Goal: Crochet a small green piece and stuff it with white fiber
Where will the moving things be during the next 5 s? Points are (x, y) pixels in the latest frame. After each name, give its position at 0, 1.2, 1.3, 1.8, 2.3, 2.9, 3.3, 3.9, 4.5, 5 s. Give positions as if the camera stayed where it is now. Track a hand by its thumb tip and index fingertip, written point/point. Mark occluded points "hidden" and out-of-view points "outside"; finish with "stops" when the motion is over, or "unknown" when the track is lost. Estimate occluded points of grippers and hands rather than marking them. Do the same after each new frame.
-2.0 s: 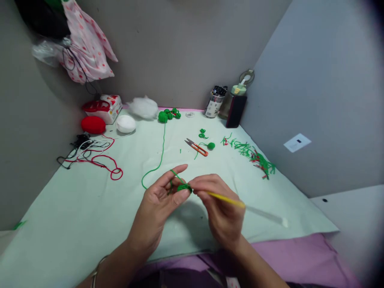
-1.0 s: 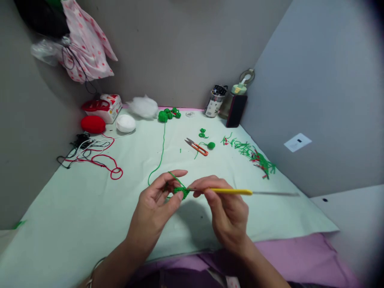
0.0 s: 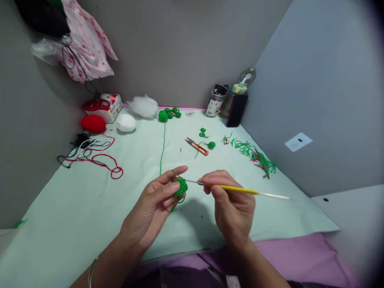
yellow-handled crochet hook: (234, 189) (225, 173) (227, 173) (205, 234) (232, 181) (228, 188) (229, 177) (237, 205) (238, 203) (228, 175)
small green crochet piece: (181, 187) (189, 193) (188, 192) (185, 192) (184, 194) (191, 198) (187, 197) (184, 191) (183, 188) (188, 193)
loose coil of green yarn: (161, 172) (162, 174) (162, 174) (163, 174) (163, 170) (181, 211) (181, 211) (182, 215) (184, 210) (168, 188)
left hand: (185, 183)/(187, 170) (191, 191)/(190, 173) (191, 191)/(190, 172) (194, 191)/(186, 167) (188, 187)/(183, 163) (195, 199)/(174, 157) (192, 194)/(177, 157) (192, 189)/(184, 164) (189, 183)/(190, 169) (189, 188)/(189, 171)
right hand: (208, 186)/(199, 184) (213, 174)/(203, 179) (214, 174)/(204, 180) (196, 201)/(184, 200) (213, 181)/(205, 182) (205, 190)/(198, 189) (215, 179)/(205, 185) (206, 194)/(195, 191) (205, 193)/(197, 187) (210, 178)/(201, 181)

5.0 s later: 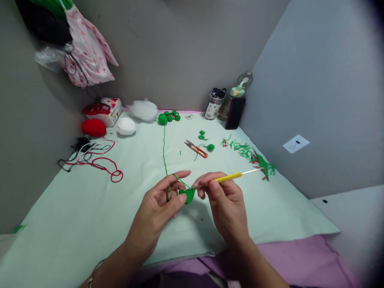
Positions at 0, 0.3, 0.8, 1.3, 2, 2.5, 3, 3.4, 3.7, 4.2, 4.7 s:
yellow-handled crochet hook: (227, 178) (233, 194) (240, 194) (209, 231) (226, 178) (224, 176) (203, 235) (226, 190) (233, 196) (223, 184) (223, 189)
loose coil of green yarn: (168, 190) (166, 195) (170, 185) (168, 178) (175, 216) (169, 194) (161, 181) (162, 181) (179, 214) (165, 174) (172, 196)
left hand: (190, 191)/(189, 173) (187, 193)/(186, 174) (190, 192)/(191, 174) (190, 188)/(189, 172) (188, 194)/(187, 174) (189, 193)/(187, 174) (191, 193)/(185, 169) (191, 192)/(188, 171) (187, 186)/(188, 172) (193, 191)/(185, 166) (195, 198)/(178, 162)
right hand: (210, 180)/(201, 184) (208, 191)/(198, 191) (211, 192)/(202, 191) (196, 200)/(186, 196) (209, 179)/(201, 184) (210, 179)/(200, 186) (194, 202)/(180, 200) (205, 188)/(195, 189) (206, 191)/(197, 188) (205, 185)/(196, 187) (201, 188)/(194, 189)

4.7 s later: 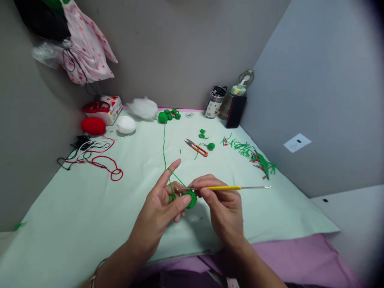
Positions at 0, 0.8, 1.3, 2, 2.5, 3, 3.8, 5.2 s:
yellow-handled crochet hook: (223, 188) (239, 185) (236, 185) (194, 161) (191, 162) (190, 163) (192, 163) (267, 175)
small green crochet piece: (190, 199) (186, 198) (186, 198) (173, 172) (171, 174) (171, 174) (176, 178) (246, 200)
loose coil of green yarn: (172, 195) (162, 177) (160, 178) (166, 190) (164, 191) (164, 192) (165, 195) (69, 128)
left hand: (194, 197)/(177, 161) (190, 188)/(187, 186) (191, 189)/(185, 189) (177, 163)/(173, 166) (172, 163)/(173, 166) (172, 164)/(174, 166) (181, 168)/(173, 153) (112, 114)/(110, 107)
right hand: (201, 187)/(194, 188) (218, 183)/(209, 184) (213, 183)/(204, 185) (180, 160)/(175, 163) (176, 161)/(174, 164) (175, 164)/(173, 164) (176, 166)/(174, 168) (257, 180)/(246, 185)

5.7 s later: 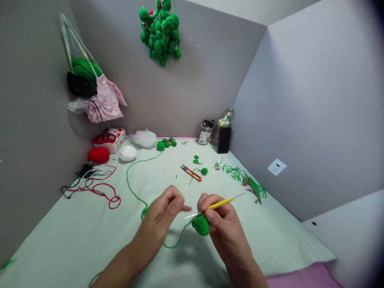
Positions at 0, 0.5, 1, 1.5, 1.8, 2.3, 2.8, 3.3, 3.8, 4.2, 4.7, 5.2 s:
yellow-handled crochet hook: (220, 203) (225, 205) (224, 216) (222, 211) (223, 202) (224, 231) (230, 219) (215, 244) (218, 200) (225, 216) (213, 253) (217, 212)
small green crochet piece: (201, 225) (204, 219) (195, 220) (187, 216) (186, 215) (180, 213) (181, 213) (186, 223) (185, 216) (181, 215) (179, 216) (183, 218)
loose coil of green yarn: (146, 213) (145, 198) (153, 211) (152, 211) (152, 211) (151, 211) (150, 211) (153, 212) (151, 212) (151, 212) (149, 213) (147, 213)
left hand: (181, 193)/(179, 212) (171, 200)/(186, 218) (198, 220)/(193, 190) (194, 218)/(185, 186) (187, 209)/(186, 192) (186, 213)/(183, 196) (187, 208)/(185, 191) (187, 208)/(189, 194) (186, 212)/(185, 193) (185, 212)/(185, 196) (184, 214)/(181, 195) (184, 214)/(181, 192)
right hand: (207, 210)/(204, 212) (211, 207)/(207, 210) (199, 210)/(195, 211) (201, 209)/(195, 208) (209, 201)/(200, 207) (200, 219)/(189, 222) (206, 213)/(196, 213) (197, 218)/(186, 214) (203, 202)/(196, 206) (202, 214)/(193, 216) (192, 224)/(180, 222) (198, 211)/(189, 214)

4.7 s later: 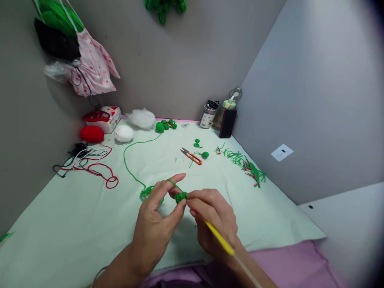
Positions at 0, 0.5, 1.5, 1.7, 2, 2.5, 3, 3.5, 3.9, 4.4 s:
yellow-handled crochet hook: (218, 236) (224, 195) (228, 191) (219, 193) (222, 181) (212, 235) (219, 213) (220, 194) (218, 180) (224, 223)
loose coil of green yarn: (148, 194) (145, 194) (168, 210) (165, 202) (167, 198) (150, 192) (150, 188) (175, 215) (174, 213) (163, 207)
right hand: (195, 207)/(182, 204) (202, 194)/(193, 196) (203, 191)/(195, 191) (197, 190)/(190, 191) (206, 183)/(198, 189) (194, 203)/(182, 200) (191, 198)/(181, 196) (197, 189)/(190, 191) (203, 183)/(196, 191) (193, 205)/(182, 208)

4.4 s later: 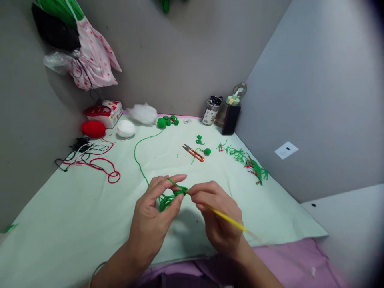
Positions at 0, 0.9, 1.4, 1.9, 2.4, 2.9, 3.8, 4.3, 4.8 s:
yellow-handled crochet hook: (229, 219) (224, 211) (225, 187) (224, 178) (227, 216) (229, 193) (219, 194) (228, 170) (224, 172)
small green crochet piece: (181, 191) (187, 196) (188, 200) (183, 196) (179, 192) (187, 200) (186, 197) (222, 190) (208, 193)
loose coil of green yarn: (166, 202) (175, 214) (171, 198) (165, 198) (161, 202) (170, 198) (171, 201) (140, 191) (116, 185)
left hand: (184, 191)/(185, 178) (189, 191)/(186, 172) (189, 195)/(191, 178) (185, 193)/(186, 177) (184, 196)/(188, 180) (188, 193)/(189, 176) (194, 198)/(193, 178) (127, 160)/(128, 172) unknown
right hand: (197, 201)/(186, 203) (194, 193)/(185, 193) (204, 186)/(197, 189) (207, 182)/(200, 188) (195, 202)/(183, 205) (203, 191)/(194, 194) (196, 192)/(189, 194) (225, 171)/(220, 174) (215, 174)/(209, 180)

